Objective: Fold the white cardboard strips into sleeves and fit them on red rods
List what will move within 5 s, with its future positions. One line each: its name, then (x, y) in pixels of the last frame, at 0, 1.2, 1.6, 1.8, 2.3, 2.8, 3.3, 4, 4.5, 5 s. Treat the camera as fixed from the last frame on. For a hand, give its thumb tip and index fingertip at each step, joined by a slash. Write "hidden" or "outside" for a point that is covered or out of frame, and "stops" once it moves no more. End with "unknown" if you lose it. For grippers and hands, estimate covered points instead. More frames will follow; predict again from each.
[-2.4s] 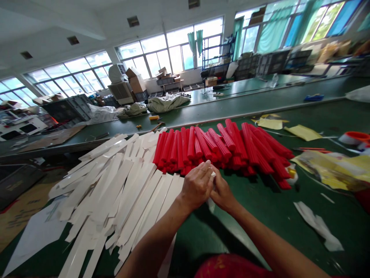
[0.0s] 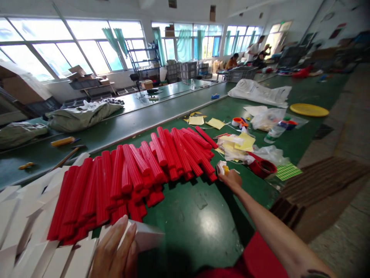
white cardboard sleeve: (142, 236) outside outside outside outside hidden outside hidden outside outside
white tape dispenser with yellow tape: (223, 168) (173, 226) (169, 236) (169, 236) (182, 211) (187, 204) stops
left hand: (132, 238)/(135, 226) (109, 262)/(110, 250) (113, 255)/(113, 248) (114, 253)/(113, 246) (110, 260)/(108, 254) (110, 262)/(109, 257) (114, 260)/(114, 249) (109, 250)/(106, 238) (120, 243)/(113, 231) (121, 245)/(97, 243)
right hand: (219, 174)/(226, 175) (187, 227)/(186, 222) (209, 198)/(211, 192) (218, 175)/(227, 168) (194, 217)/(196, 206) (194, 194)/(196, 196) (200, 199)/(199, 202) (187, 216)/(192, 217) (113, 245)/(123, 238) (100, 249)/(129, 231)

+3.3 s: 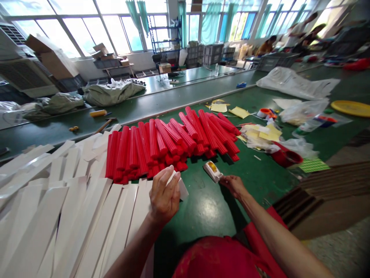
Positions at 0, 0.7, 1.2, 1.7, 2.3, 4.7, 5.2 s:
white cardboard sleeve: (180, 186) (155, 186) (159, 176) (157, 181) (169, 187) (169, 262) (169, 262)
left hand: (175, 185)/(181, 174) (172, 178)/(173, 168) (179, 176)/(177, 165) (179, 177)/(173, 167) (183, 193)/(179, 168) (171, 176)/(141, 161) (177, 178)/(143, 163)
right hand: (222, 173)/(221, 176) (212, 181)/(216, 183) (182, 171)/(183, 172) (175, 171)/(186, 169) (178, 187)/(184, 183) unknown

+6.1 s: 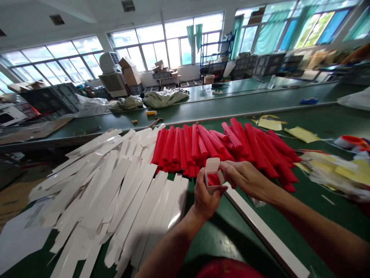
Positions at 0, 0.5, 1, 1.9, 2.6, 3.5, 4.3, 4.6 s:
white cardboard sleeve: (213, 178) (213, 180) (209, 182) (209, 192) (217, 198) (218, 194) (208, 197) (206, 210)
left hand: (226, 188)/(203, 170) (205, 180)/(211, 175) (202, 187)/(207, 174) (210, 183)/(214, 171) (210, 186)/(218, 176) (209, 188)/(220, 179) (207, 189)/(214, 181) (206, 190)/(213, 184)
right hand: (219, 167)/(220, 179) (212, 172)/(207, 167) (217, 171)/(208, 171) (202, 187)/(204, 167) (209, 199)/(207, 175) (263, 190)/(261, 193) unknown

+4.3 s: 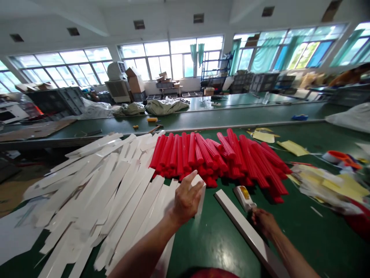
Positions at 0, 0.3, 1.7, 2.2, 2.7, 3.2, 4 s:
white cardboard sleeve: (199, 195) (196, 212) (192, 189) (195, 190) (224, 233) (235, 236) (236, 242)
white cardboard sleeve: hidden hidden hidden hidden (170, 232) (174, 230) (191, 197)
left hand: (200, 190)/(205, 182) (199, 190)/(205, 184) (200, 193)/(202, 179) (198, 204)/(203, 183) (178, 220)/(173, 209) (175, 245)/(174, 214) (189, 176)/(174, 167)

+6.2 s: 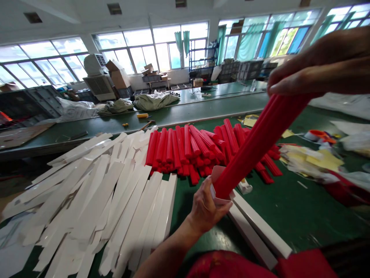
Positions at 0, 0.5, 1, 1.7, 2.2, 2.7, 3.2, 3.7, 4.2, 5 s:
white cardboard sleeve: (220, 190) (203, 185) (202, 180) (200, 187) (200, 188) (202, 195) (207, 190) (217, 186) (216, 185) (200, 188)
bundle of red rods: (261, 137) (205, 183) (204, 177) hidden hidden hidden hidden hidden hidden hidden
left hand: (230, 203)/(208, 177) (219, 195)/(193, 174) (199, 182)/(202, 173) (199, 184)/(196, 168) (198, 179)/(201, 168) (200, 184)/(205, 172) (198, 184)/(205, 172) (201, 189)/(211, 177) (201, 187)/(210, 175) (195, 180)/(200, 169)
right hand: (334, 11)/(275, 85) (215, 168)/(207, 166) (206, 171)/(199, 168) (205, 183)/(199, 168) (194, 187)/(197, 167) (193, 189)/(195, 166) (206, 186)/(203, 169) (249, 180)/(247, 184) (249, 180)/(248, 183) (247, 191)/(250, 192)

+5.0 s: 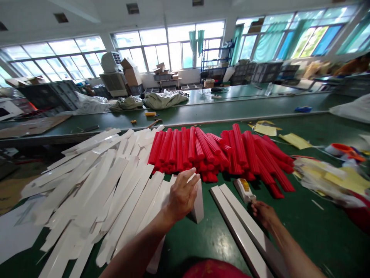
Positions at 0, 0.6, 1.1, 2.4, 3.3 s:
white cardboard sleeve: (197, 199) (197, 196) (194, 186) (225, 230) (225, 223)
white cardboard sleeve: hidden hidden hidden (164, 216) (179, 193)
left hand: (195, 187)/(201, 177) (200, 188)/(201, 172) (202, 191)/(195, 173) (172, 208)/(164, 195) (187, 208)/(189, 191)
right hand: (250, 204)/(254, 205) (211, 184)/(213, 192) (200, 182)/(208, 192) (215, 215)/(218, 198) (189, 220)/(185, 212)

